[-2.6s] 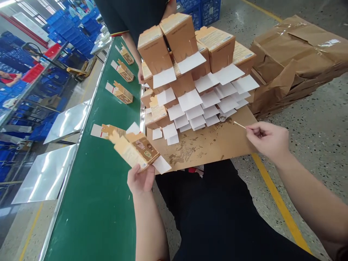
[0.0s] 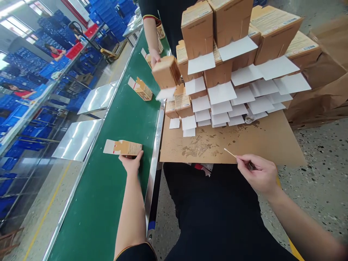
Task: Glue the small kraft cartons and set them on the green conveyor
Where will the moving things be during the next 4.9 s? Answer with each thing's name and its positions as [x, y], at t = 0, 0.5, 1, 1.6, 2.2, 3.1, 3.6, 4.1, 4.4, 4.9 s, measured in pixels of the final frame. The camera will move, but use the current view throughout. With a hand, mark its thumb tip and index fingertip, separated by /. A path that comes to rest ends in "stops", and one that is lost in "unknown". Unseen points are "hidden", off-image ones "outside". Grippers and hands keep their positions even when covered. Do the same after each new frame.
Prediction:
cotton swab glue applicator: [231, 153] [248, 151] [262, 127] [232, 137] [194, 158] [218, 159] [238, 149] [243, 148] [265, 147] [251, 121]
small kraft carton: [128, 149] [148, 87] stops
small kraft carton: [166, 73] [166, 73] [148, 97] [173, 138] [175, 141] [170, 144] [144, 90] stops
small kraft carton: hidden hidden hidden [168, 96] [168, 96] [168, 96] [168, 96] [156, 103] [145, 109] [177, 143]
left hand: [144, 149]/[124, 150] [144, 94]/[146, 98] [149, 108]/[153, 105] [183, 145]/[172, 138] [186, 149]/[175, 141] [176, 152]/[166, 145] [136, 151]/[116, 153] unknown
right hand: [238, 159]/[236, 163] [252, 158]/[250, 159] [267, 134]/[264, 136] [237, 142]/[233, 144] [198, 161]/[200, 169] [225, 164]/[222, 170] [245, 155]/[243, 158] [249, 154]/[247, 156] [271, 154]/[267, 155] [251, 122]/[257, 128]

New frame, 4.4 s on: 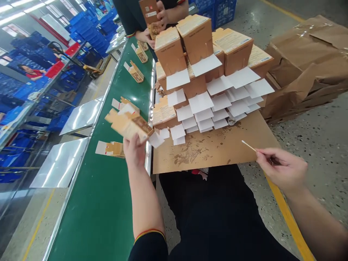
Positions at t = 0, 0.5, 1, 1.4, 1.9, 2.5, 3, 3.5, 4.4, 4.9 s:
cotton swab glue applicator: [249, 146] [234, 122] [193, 160] [188, 167] [203, 169] [217, 156] [260, 147] [251, 147] [187, 163] [200, 173]
small kraft carton: [130, 125] [168, 153] [169, 152] [171, 153] [168, 155] [121, 160] [138, 88] stops
small kraft carton: hidden [153, 113] [153, 113] [153, 113] [153, 113] [153, 113] [153, 113] [155, 124] [161, 150] [170, 153]
left hand: [140, 132]/[136, 126] [179, 156]/[167, 148] [180, 156]/[167, 147] [183, 158]/[167, 149] [178, 159]/[162, 153] [137, 155]/[119, 159] [119, 145]/[112, 145] unknown
right hand: [255, 152]/[251, 153] [234, 123]/[240, 128] [199, 163]/[200, 172] [195, 170]/[197, 178] [213, 172]/[210, 179] [224, 159]/[223, 162] [265, 153]/[262, 152] [257, 154]/[255, 155] [192, 165]/[195, 172] [208, 174]/[209, 182]

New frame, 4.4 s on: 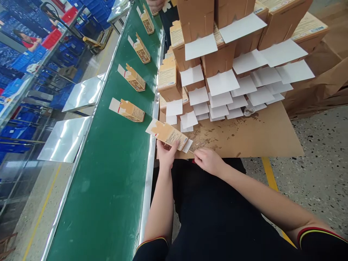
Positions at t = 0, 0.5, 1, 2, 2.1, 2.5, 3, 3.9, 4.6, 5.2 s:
cotton swab glue applicator: [192, 152] [205, 163] [227, 148] [223, 135] [208, 145] [202, 152] [218, 152] [243, 144] [259, 135] [252, 111]
small kraft carton: [169, 135] [178, 139] [122, 149] [148, 80] stops
small kraft carton: hidden hidden hidden [181, 133] [182, 133] [186, 134] [199, 137] [131, 118] stops
small kraft carton: [169, 81] [169, 81] [169, 81] [169, 81] [169, 81] [169, 81] [169, 81] [169, 81] [148, 90] [168, 141]
left hand: [179, 140]/[167, 134] [189, 145]/[172, 140] [133, 147]/[114, 152] [187, 140]/[173, 134] [188, 140]/[173, 134] [191, 140]/[175, 133] [199, 146]/[182, 139] [114, 147]/[88, 153] [149, 96]/[135, 88] [162, 147]/[164, 136]
right hand: [196, 154]/[199, 161] [214, 165]/[214, 172] [234, 154]/[231, 157] [232, 137]/[228, 141] [217, 147]/[215, 153] [208, 154]/[208, 161] [226, 157]/[225, 164] [247, 148]/[244, 152] [265, 141]/[261, 141] [254, 114]/[257, 117]

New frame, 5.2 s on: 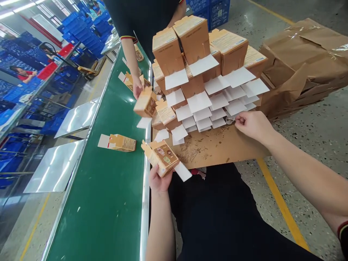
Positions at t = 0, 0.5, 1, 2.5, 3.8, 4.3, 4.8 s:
cotton swab glue applicator: [233, 120] [195, 159] [196, 166] [232, 152] [234, 155] [245, 149] [234, 122]
small kraft carton: [162, 156] [166, 152] [174, 154] [122, 109] stops
small kraft carton: [145, 103] [145, 103] [145, 103] [145, 103] [147, 102] [129, 135] [164, 157]
left hand: [156, 162]/[158, 151] [179, 155]/[165, 150] [186, 157]/[167, 151] [128, 154]/[102, 151] [154, 106]/[151, 109] [135, 145]/[135, 138] [166, 159]/[158, 147]
right hand: [236, 122]/[238, 124] [201, 162]/[201, 169] [203, 170]/[203, 177] [238, 158]/[237, 159] [239, 161]/[238, 160] [251, 153]/[249, 154] [235, 119]/[239, 126]

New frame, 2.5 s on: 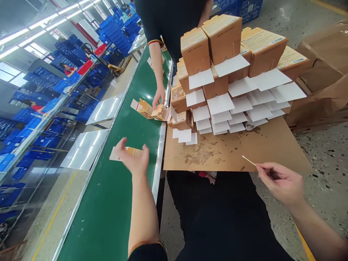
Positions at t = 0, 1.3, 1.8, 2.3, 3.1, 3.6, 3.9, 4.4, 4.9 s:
cotton swab glue applicator: [250, 161] [251, 164] [266, 159] [255, 128] [203, 167] [219, 174] [216, 182] [221, 175] [223, 172]
small kraft carton: [160, 113] [166, 100] [147, 130] [176, 155] [182, 153] [189, 157] [190, 156] [133, 157] [128, 145]
left hand: [144, 147]/[123, 141] [172, 104]/[168, 106] [151, 140]/[151, 133] [178, 157]/[171, 144] [189, 155]/[177, 149] [198, 160]/[179, 152] [200, 159]/[183, 152] [146, 154]/[131, 157] [148, 121]/[147, 119]
right hand: [256, 168]/[254, 169] [256, 171]/[255, 171] [273, 165]/[270, 165] [257, 125]/[261, 133] [208, 170]/[211, 178] [228, 179]/[225, 185] [225, 186]/[223, 194] [226, 179]/[226, 182] [225, 178]/[226, 179]

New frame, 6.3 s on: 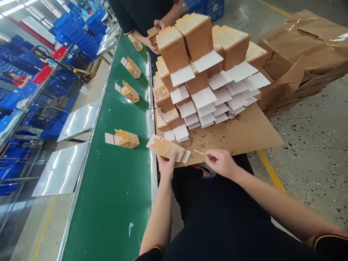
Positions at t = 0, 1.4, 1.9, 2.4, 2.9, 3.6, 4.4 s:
cotton swab glue applicator: [200, 152] [216, 165] [216, 157] [249, 149] [243, 122] [201, 153] [203, 162]
small kraft carton: [167, 149] [145, 161] [123, 162] [123, 146] stops
small kraft carton: hidden [154, 112] [154, 112] [154, 112] [138, 122] [167, 148] [176, 155]
left hand: [177, 150]/[165, 146] [160, 158]/[140, 162] [136, 157]/[119, 163] [125, 149]/[117, 148] [140, 126]/[142, 125] [177, 153]/[167, 147] [187, 158]/[170, 152]
right hand: [208, 153]/[206, 157] [222, 168]/[220, 172] [221, 160]/[221, 163] [252, 155]/[252, 155] [248, 128]/[246, 129] [210, 154]/[208, 157] [210, 164]/[210, 171]

